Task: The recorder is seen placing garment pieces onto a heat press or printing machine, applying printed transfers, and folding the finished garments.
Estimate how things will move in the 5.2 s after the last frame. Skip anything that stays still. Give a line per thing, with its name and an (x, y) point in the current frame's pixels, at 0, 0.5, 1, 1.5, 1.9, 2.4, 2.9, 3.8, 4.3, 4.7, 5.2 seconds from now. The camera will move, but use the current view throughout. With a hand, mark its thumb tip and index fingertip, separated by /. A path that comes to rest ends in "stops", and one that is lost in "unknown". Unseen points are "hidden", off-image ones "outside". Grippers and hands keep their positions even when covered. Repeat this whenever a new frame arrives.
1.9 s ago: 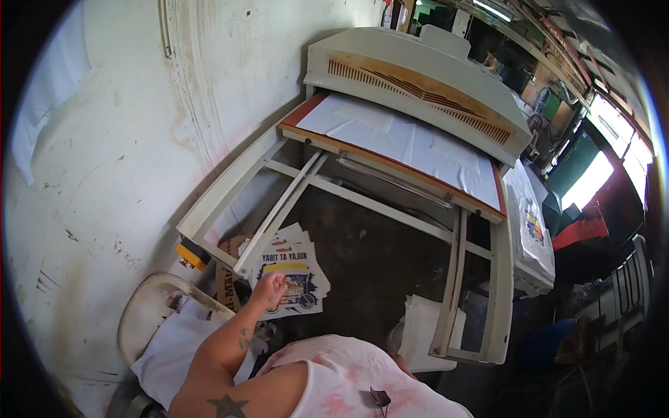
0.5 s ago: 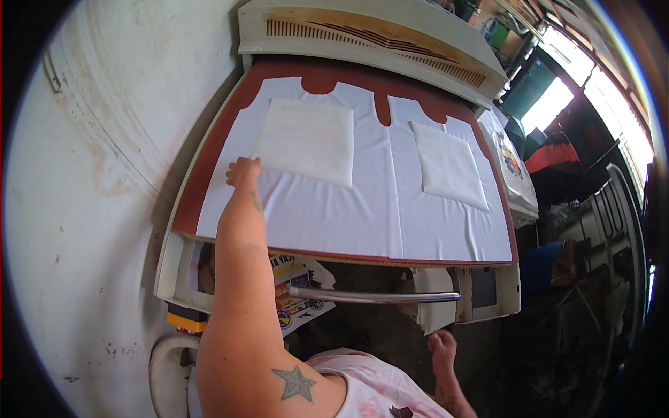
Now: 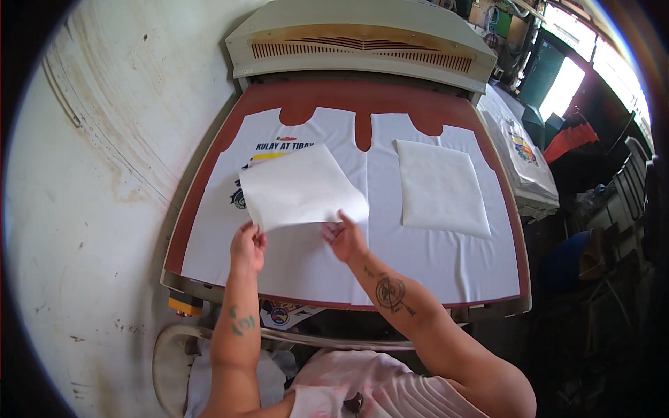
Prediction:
white transfer paper sheet: (301, 190) (438, 195) (436, 196) (446, 194) (451, 219) (448, 222) (447, 248) (434, 280) (466, 301) (511, 388) (494, 333)
white transfer paper sheet: (441, 188) (451, 193) (440, 199) (446, 199) (447, 226) (449, 229) (453, 257) (436, 289) (467, 308) (515, 391) (500, 329)
left hand: (255, 225)/(253, 221) (386, 226)/(380, 220) (389, 233)/(374, 227) (196, 311)/(194, 310) (201, 315)/(196, 312) (188, 318)/(180, 316) (386, 257)/(384, 251) (393, 296)/(395, 291) (398, 327)/(401, 324) (345, 308)/(347, 306) (382, 273)/(379, 267)
right hand: (341, 212)/(337, 214) (480, 231)/(486, 228) (472, 234)/(483, 235) (486, 236)/(487, 234) (485, 268)/(490, 268) (481, 275)/(484, 272) (494, 293)/(495, 286) (488, 339)/(473, 309) (507, 343)/(505, 334) (541, 384)/(538, 379) (500, 336)/(501, 330)

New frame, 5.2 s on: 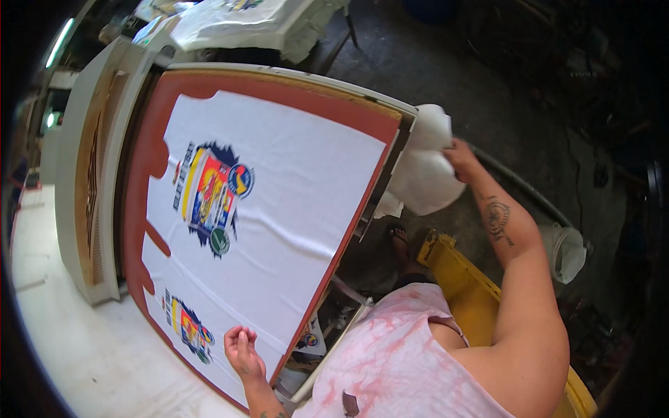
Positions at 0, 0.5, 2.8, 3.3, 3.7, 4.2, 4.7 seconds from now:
white transfer paper sheet: (429, 167) (394, 184) hidden hidden hidden hidden hidden
white transfer paper sheet: (429, 157) (395, 183) hidden hidden hidden hidden hidden
white shirt panel with colorful print: (204, 334) (204, 334) (105, 314) (102, 203) (159, 205) (239, 206) (237, 208)
right hand: (442, 152)/(436, 144) (400, 168)/(405, 165) unknown

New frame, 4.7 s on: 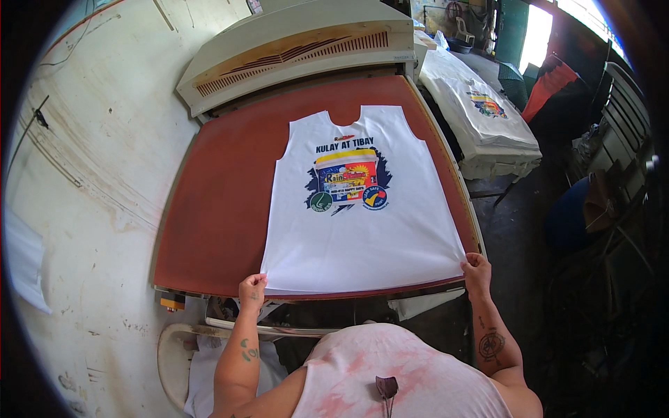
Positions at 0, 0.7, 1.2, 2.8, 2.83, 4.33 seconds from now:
white shirt panel with colorful print: (353, 201) (360, 200) (577, 234) (541, 96) (535, 94) (501, 102)
white shirt panel with colorful print: (352, 220) (360, 203) (564, 197) (544, 94) (538, 93) (498, 106)
left hand: (265, 279)/(266, 277) (266, 276)/(262, 278) (453, 187)/(443, 169) (487, 50)/(483, 48) (483, 48)/(478, 46) (468, 141)/(465, 140)
right hand: (462, 262)/(465, 256) (460, 261)/(459, 265) (608, 285)/(608, 280) (574, 80)/(570, 75) (567, 73)/(562, 69) (534, 146)/(534, 146)

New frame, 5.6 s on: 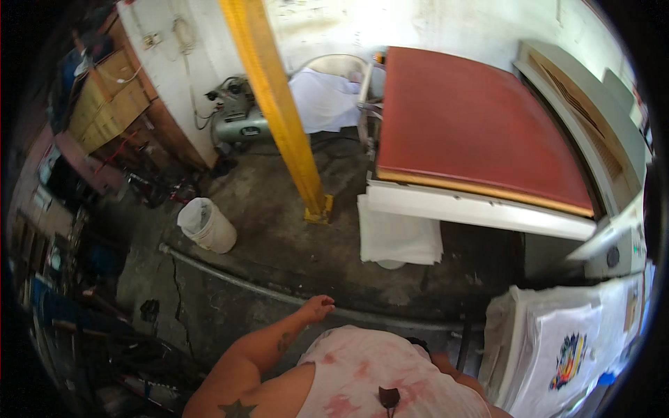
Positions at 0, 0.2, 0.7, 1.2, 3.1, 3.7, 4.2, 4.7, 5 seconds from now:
plain white shirt panel: (324, 99) (324, 99) (324, 99) (324, 99) (314, 85) (333, 53) (370, 16) (387, 5) (431, 53)
left hand: (333, 309)/(332, 303) (315, 306)/(316, 304) (263, 227)/(264, 229) (228, 193)/(230, 196) (296, 60)/(298, 60) (307, 14)/(312, 13) outside outside (441, 11)/(449, 12)
right hand: (430, 360)/(430, 358) (405, 310)/(406, 310) (366, 273)/(369, 272) (327, 184)/(328, 185) (326, 86)/(329, 85) (368, 52)/(371, 52) outside outside (485, 15)/(500, 21)

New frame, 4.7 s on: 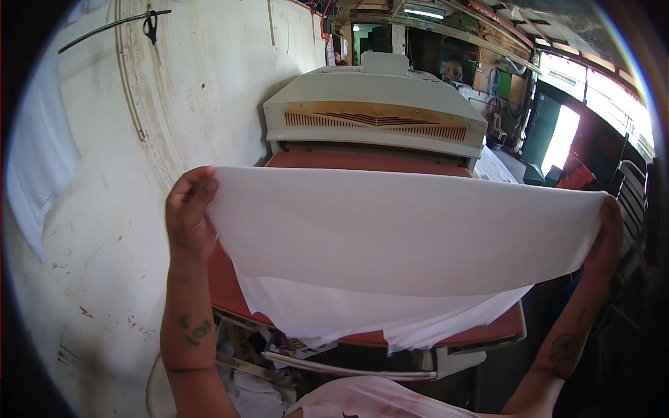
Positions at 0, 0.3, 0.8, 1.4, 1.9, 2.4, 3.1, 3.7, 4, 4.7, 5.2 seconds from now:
plain white shirt panel: (392, 251) (417, 246) (439, 190) (420, 258) (420, 275) (406, 278) stops
plain white shirt panel: hidden hidden hidden hidden hidden outside outside outside outside (221, 395) (220, 350)
left hand: (211, 182)/(212, 169) (323, 158)/(318, 148) (341, 194)/(333, 170) (354, 304)/(347, 288) (337, 331)/(333, 312) outside outside outside outside (106, 390)/(105, 376) (63, 329)/(55, 312)
right hand: (607, 205)/(604, 193) (534, 163)/(529, 156) (552, 197)/(550, 186) (496, 302)/(497, 294) (501, 329)/(502, 317) (386, 321)/(383, 316) (289, 393)/(287, 389) outside outside (319, 349)/(310, 340) (456, 240)/(440, 238)

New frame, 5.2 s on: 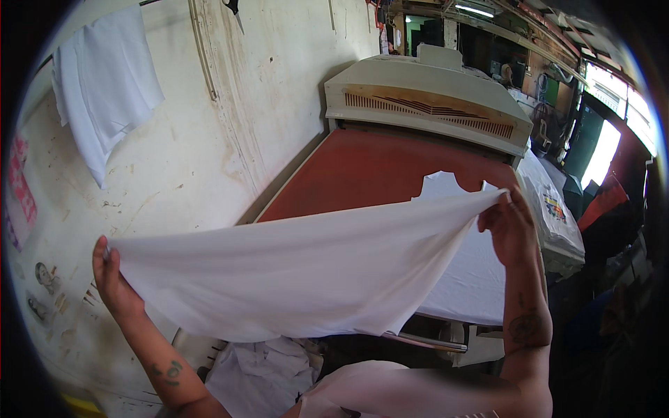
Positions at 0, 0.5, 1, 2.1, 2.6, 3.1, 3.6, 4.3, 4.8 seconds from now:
plain white shirt panel: (303, 272) (336, 206) (342, 125) (345, 222) (344, 267) stops
colorful printed transfer sheet: (329, 308) (329, 308) (329, 308) (329, 308) (329, 308) (329, 308) (337, 308) (346, 328) (389, 280)
left hand: (113, 252)/(107, 235) (211, 134)/(212, 126) (219, 120)/(221, 106) (249, 253)/(253, 243) (253, 304)/(251, 298) (300, 410)/(297, 406) outside (330, 369)/(328, 355) (316, 267)/(320, 257)
right hand: (508, 193)/(496, 191) (498, 127)/(491, 130) (493, 109)/(490, 111) (407, 297)/(406, 295) (405, 317)/(406, 316) (362, 367)/(362, 368) (376, 310)/(377, 315) (343, 362)/(345, 360) (374, 348)/(368, 351)

